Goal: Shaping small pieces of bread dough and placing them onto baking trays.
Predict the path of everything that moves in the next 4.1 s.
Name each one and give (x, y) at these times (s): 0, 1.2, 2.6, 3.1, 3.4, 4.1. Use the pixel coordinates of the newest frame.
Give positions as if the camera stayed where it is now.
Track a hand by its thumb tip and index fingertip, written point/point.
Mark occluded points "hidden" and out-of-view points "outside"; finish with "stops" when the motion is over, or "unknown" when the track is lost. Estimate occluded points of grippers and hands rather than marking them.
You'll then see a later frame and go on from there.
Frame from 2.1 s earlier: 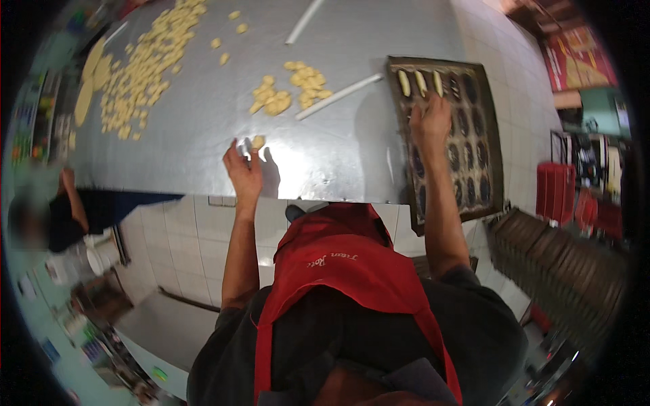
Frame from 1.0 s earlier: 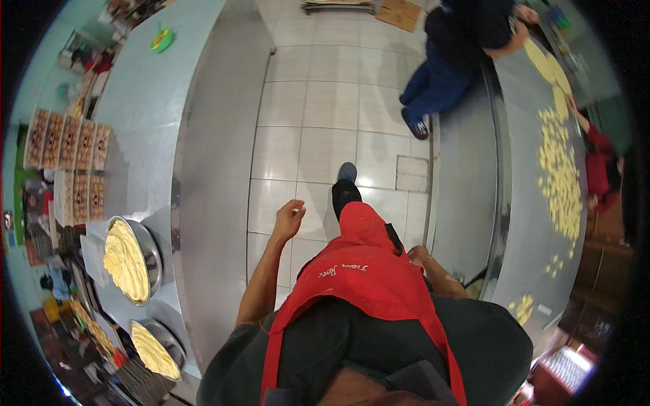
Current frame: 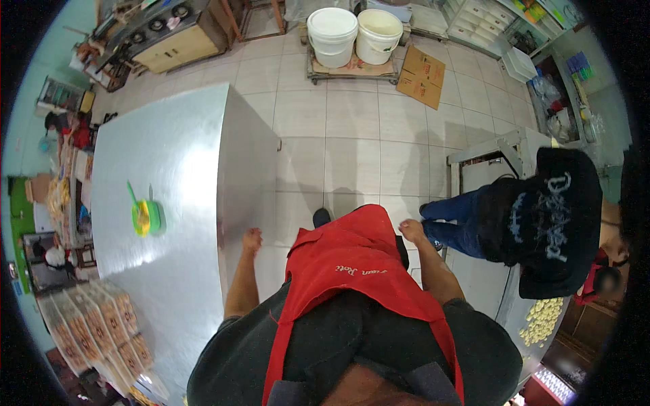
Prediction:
clear plastic measuring jug: hidden hidden (383, 48) (386, 51) (386, 51) (383, 22)
left hand: (260, 230)/(262, 232) (316, 108)/(318, 115) (346, 103)/(346, 114) (342, 103)/(344, 110) (339, 103)/(341, 109) (341, 80)/(344, 86)
right hand: (397, 228)/(399, 228) (375, 40)/(368, 35) (365, 45)/(370, 50) (365, 49)/(372, 54) (368, 51)/(375, 56) (393, 23)/(394, 30)

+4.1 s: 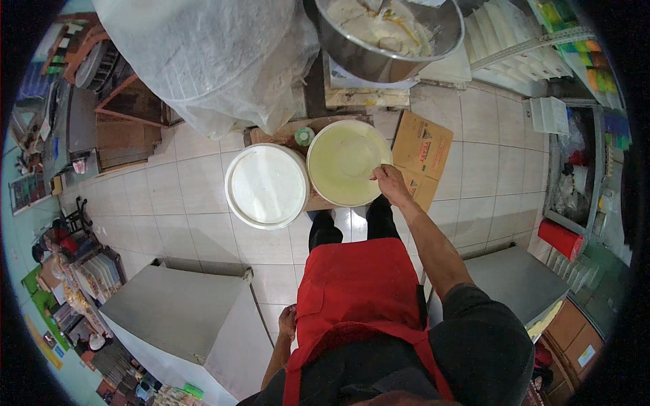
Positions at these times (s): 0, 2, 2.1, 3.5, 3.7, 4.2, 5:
clear plastic measuring jug: (357, 159) (361, 158) (360, 158) (360, 162) (363, 166) (381, 183) (445, 25)
left hand: (293, 307)/(297, 304) (290, 329)/(292, 327) (290, 329)/(292, 327) (274, 304)/(276, 302) (271, 296)/(273, 294) (260, 275)/(264, 273) (336, 277)/(336, 273)
right hand: (376, 168)/(375, 176) (331, 156)/(340, 162) (331, 156)/(340, 162) (372, 172)/(373, 180) (378, 177)/(377, 184) (397, 190)/(402, 200) (448, 25)/(457, 36)

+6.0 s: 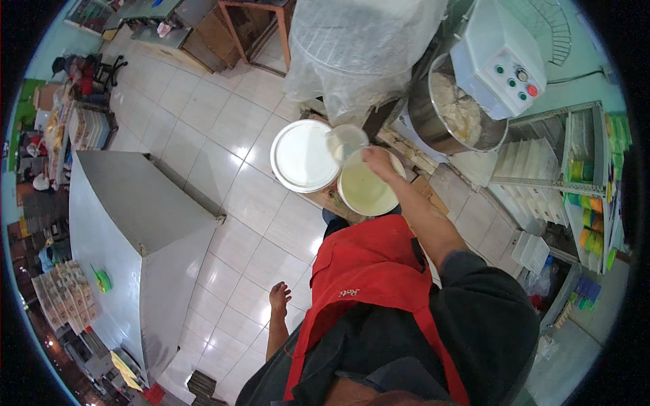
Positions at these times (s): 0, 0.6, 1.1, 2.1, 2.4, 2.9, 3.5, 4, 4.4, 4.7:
clear plastic measuring jug: (347, 145) (311, 155) (311, 155) (311, 155) (311, 155) (311, 155) (311, 155) hidden hidden hidden
wire mixer bowl guard: (549, 30) (549, 30) (556, 53) (483, 125) (474, 123) (474, 123) (474, 123) hidden hidden hidden
left hand: (284, 284)/(284, 281) (320, 276)/(319, 274) (365, 244)/(358, 244) (495, 81)/(494, 78) (489, 103)/(485, 95) (391, 292)/(388, 287) (363, 322)/(362, 317) (316, 322)/(316, 316) (286, 334)/(289, 328) (266, 359)/(269, 355)
right hand: (361, 151)/(364, 156) (496, 72)/(498, 69) (559, 40)/(554, 45) (501, 130)/(500, 131) (485, 159)/(485, 153) (454, 238)/(446, 226) (352, 302)/(337, 286) (239, 292)/(236, 286) (208, 340)/(207, 337) (204, 332)/(202, 327)

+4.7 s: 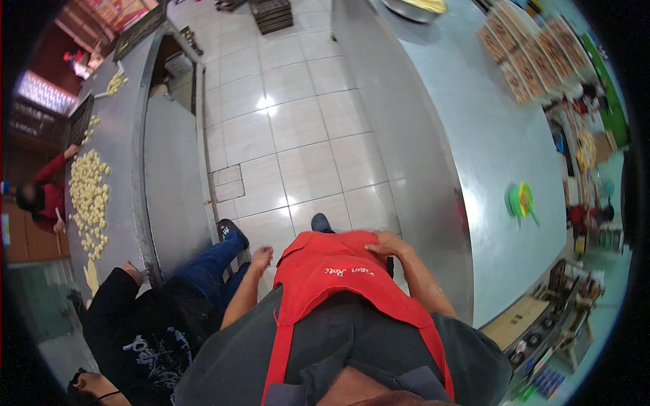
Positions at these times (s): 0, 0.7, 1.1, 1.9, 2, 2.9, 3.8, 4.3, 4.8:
white rolling pin: hidden (120, 65) (120, 65) (121, 69) (122, 66) (137, 54) (125, 60) stops
small dough piece: hidden (126, 81) (126, 81) (139, 68) (136, 63) (136, 63) (133, 61) (131, 60) (124, 44)
small dough piece: hidden hidden hidden hidden hidden hidden hidden (107, 130) (140, 73)
left hand: (271, 247)/(273, 250) (247, 151)/(250, 153) (168, 97)/(168, 97) (142, 73)/(140, 75) (141, 67)/(138, 69) (145, 60)/(136, 65) (115, 97)/(111, 101) (104, 124)/(102, 129) (137, 70)/(133, 73)
right hand: (369, 247)/(372, 235) (324, 83)/(329, 77) (214, 51)/(217, 49) (122, 74)/(119, 76) (126, 72)/(124, 73) (146, 61)/(140, 64) (136, 71)/(128, 72) (135, 55)/(132, 58) (127, 55)/(124, 56)

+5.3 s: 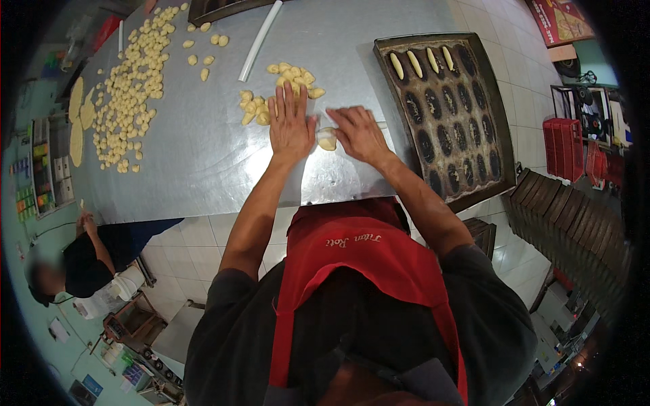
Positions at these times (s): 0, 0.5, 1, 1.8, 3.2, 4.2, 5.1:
white rolling pin: (333, 130) (351, 118) (351, 118) (351, 118) (340, 156) (361, 121) (352, 116)
small dough piece: (327, 141) (332, 146) (389, 104) (488, 40) (463, 56) stops
small dough piece: hidden hidden hidden (270, 148) (336, 142) hidden (412, 100)
left hand: (314, 117)/(305, 87) (328, 152)/(323, 127) (270, 111)/(269, 102) (267, 150)/(259, 141) (324, 156)/(322, 125) (282, 67)/(282, 61) (342, 147)/(344, 130)
right hand: (337, 139)/(334, 119) (347, 152)/(341, 135) (305, 163)/(306, 133) (482, 53)/(483, 56) (343, 159)/(349, 139) (308, 142)/(323, 114) (374, 131)/(374, 118)

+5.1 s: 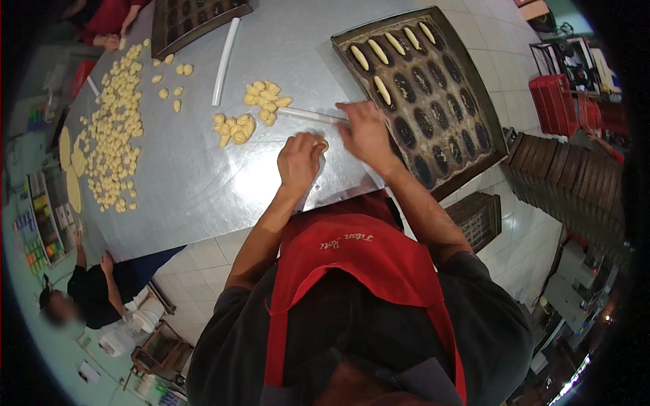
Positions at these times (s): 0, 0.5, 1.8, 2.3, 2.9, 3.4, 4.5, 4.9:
white rolling pin: (323, 118) (324, 151) (283, 86) (283, 86) (322, 145) (334, 120) (340, 72) (340, 72)
small dough piece: (323, 145) (317, 143) (320, 162) (398, 74) (405, 85) stops
small dough piece: hidden hidden (209, 105) (291, 151) (318, 146) (325, 151) (320, 167) (451, 69)
left hand: (321, 150)/(319, 133) (305, 145)/(296, 117) (214, 105)/(206, 100) (294, 152)/(290, 145) (305, 140)/(290, 111) (322, 158)/(314, 133) (218, 74)/(206, 72) (262, 139)/(258, 135)
right hand: (349, 129)/(347, 115) (333, 149)/(335, 131) (323, 165)/(325, 154) (378, 91)/(380, 80) (335, 145)/(326, 126) (347, 144)/(340, 130) (322, 179)/(321, 164) (437, 76)/(446, 69)

